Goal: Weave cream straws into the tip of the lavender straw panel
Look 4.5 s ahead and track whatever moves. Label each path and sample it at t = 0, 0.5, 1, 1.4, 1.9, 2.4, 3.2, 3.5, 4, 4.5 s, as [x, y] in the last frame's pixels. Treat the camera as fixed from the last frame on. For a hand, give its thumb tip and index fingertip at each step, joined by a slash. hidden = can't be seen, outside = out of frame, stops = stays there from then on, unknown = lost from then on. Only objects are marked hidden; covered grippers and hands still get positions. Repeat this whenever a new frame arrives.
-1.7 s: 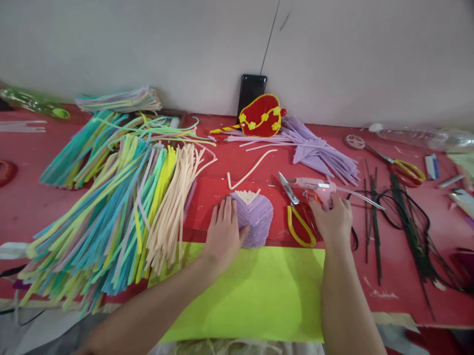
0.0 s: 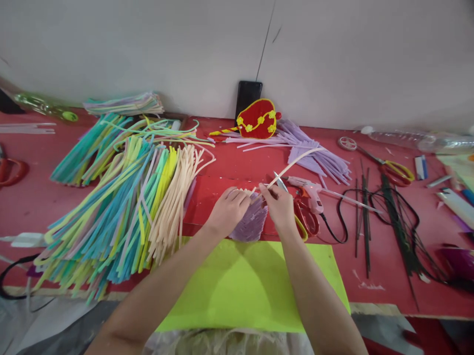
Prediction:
long cream pipe cleaner: [278, 177] [276, 176] [266, 171] [257, 167] [256, 167] [258, 167] [265, 168] [265, 167] [265, 177] [264, 179]
left hand: [248, 203]/[249, 204] [248, 208]/[253, 195] [247, 223]/[251, 204] [247, 222]/[249, 203] [247, 222]/[243, 200] [246, 225]/[247, 204] [243, 224]/[245, 204] stops
right hand: [261, 185]/[262, 199] [263, 183]/[263, 182] [256, 181]/[258, 180] [250, 179]/[251, 177] [250, 180]/[250, 178] [251, 180]/[252, 178] [257, 184]/[258, 182] stops

